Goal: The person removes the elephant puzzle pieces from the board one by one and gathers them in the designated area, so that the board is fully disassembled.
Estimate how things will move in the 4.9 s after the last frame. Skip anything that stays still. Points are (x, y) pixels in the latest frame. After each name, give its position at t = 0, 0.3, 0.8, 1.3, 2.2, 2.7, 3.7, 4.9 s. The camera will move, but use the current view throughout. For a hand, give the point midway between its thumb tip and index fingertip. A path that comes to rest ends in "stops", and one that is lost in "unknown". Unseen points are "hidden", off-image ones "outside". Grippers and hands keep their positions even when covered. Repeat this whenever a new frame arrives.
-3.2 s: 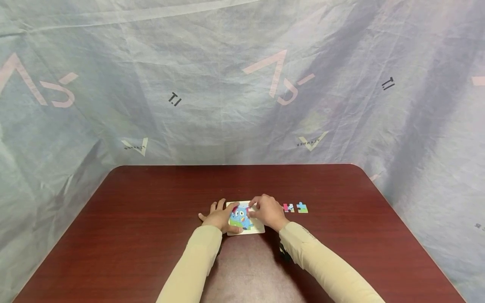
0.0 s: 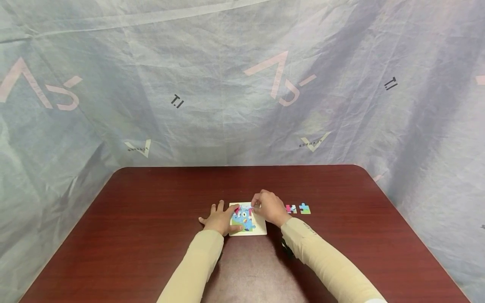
light blue puzzle piece with pink tabs: (246, 210) (246, 210) (246, 210) (247, 210) (246, 210) (246, 209) (250, 210) (266, 211)
right hand: (255, 209) (255, 209) (255, 209) (255, 209) (251, 215) (251, 213) (256, 213) (272, 214)

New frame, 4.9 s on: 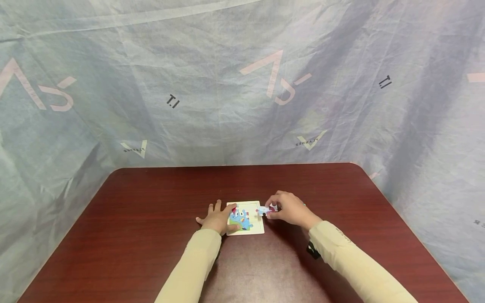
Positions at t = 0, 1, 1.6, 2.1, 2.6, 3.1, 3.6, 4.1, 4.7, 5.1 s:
light blue puzzle piece with pink tabs: (263, 210) (273, 220) stops
right hand: (269, 213) (279, 223) (279, 222) (272, 217) (262, 213) (256, 214) (251, 217) stops

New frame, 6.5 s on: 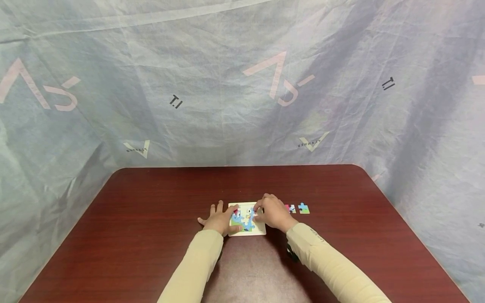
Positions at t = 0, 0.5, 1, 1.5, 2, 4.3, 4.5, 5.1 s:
blue puzzle piece with elephant eye: (251, 213) (251, 210) (256, 209) (266, 211) (274, 210) (294, 222) stops
right hand: (256, 216) (257, 214) (262, 213) (271, 213) (280, 212) (297, 222) (294, 220) (278, 222)

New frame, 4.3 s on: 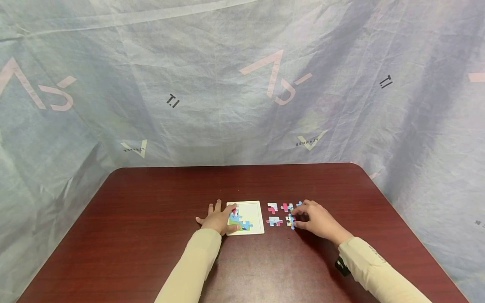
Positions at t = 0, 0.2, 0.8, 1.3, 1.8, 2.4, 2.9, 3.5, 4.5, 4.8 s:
right hand: (295, 220) (291, 219) (276, 220) (265, 222) (257, 222) (248, 225) stops

